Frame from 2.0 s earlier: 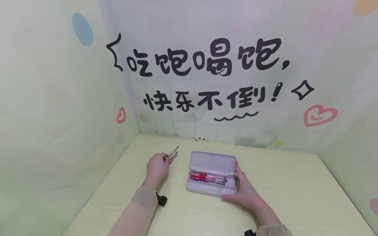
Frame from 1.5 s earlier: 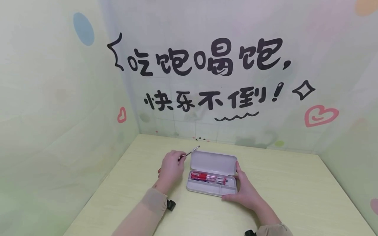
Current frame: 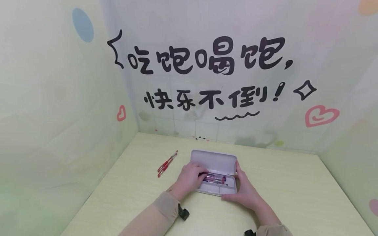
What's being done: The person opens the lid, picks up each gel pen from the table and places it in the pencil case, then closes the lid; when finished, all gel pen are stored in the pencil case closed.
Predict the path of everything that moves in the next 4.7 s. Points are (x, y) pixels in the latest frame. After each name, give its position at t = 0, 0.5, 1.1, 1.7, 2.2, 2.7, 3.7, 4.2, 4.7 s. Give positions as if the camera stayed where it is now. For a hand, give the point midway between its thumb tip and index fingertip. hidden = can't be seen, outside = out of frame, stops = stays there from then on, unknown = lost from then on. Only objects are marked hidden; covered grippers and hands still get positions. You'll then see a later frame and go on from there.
red gel pen: (167, 161) (167, 161) (168, 160) (169, 160) (169, 160) (170, 158) (208, 168) (212, 179) (211, 179)
left hand: (208, 176) (207, 172) (179, 158) (168, 163) (168, 164) (170, 160) (205, 171) (212, 180) (211, 180)

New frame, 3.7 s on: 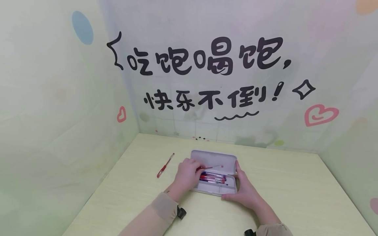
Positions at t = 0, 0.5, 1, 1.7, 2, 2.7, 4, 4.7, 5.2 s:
red gel pen: (208, 168) (211, 178) (210, 179) (209, 179) (209, 179) (209, 179) (209, 179) hidden hidden
red gel pen: (165, 165) (165, 165) (165, 165) (167, 163) (168, 163) (166, 163) (208, 168) (212, 178) (210, 178)
left hand: (205, 171) (211, 180) (211, 180) (179, 158) (170, 162) (164, 168) (206, 172) (212, 179) (208, 168)

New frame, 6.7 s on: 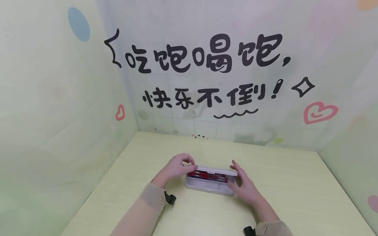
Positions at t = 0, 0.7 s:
left hand: (196, 168) (197, 179)
right hand: (231, 173) (226, 179)

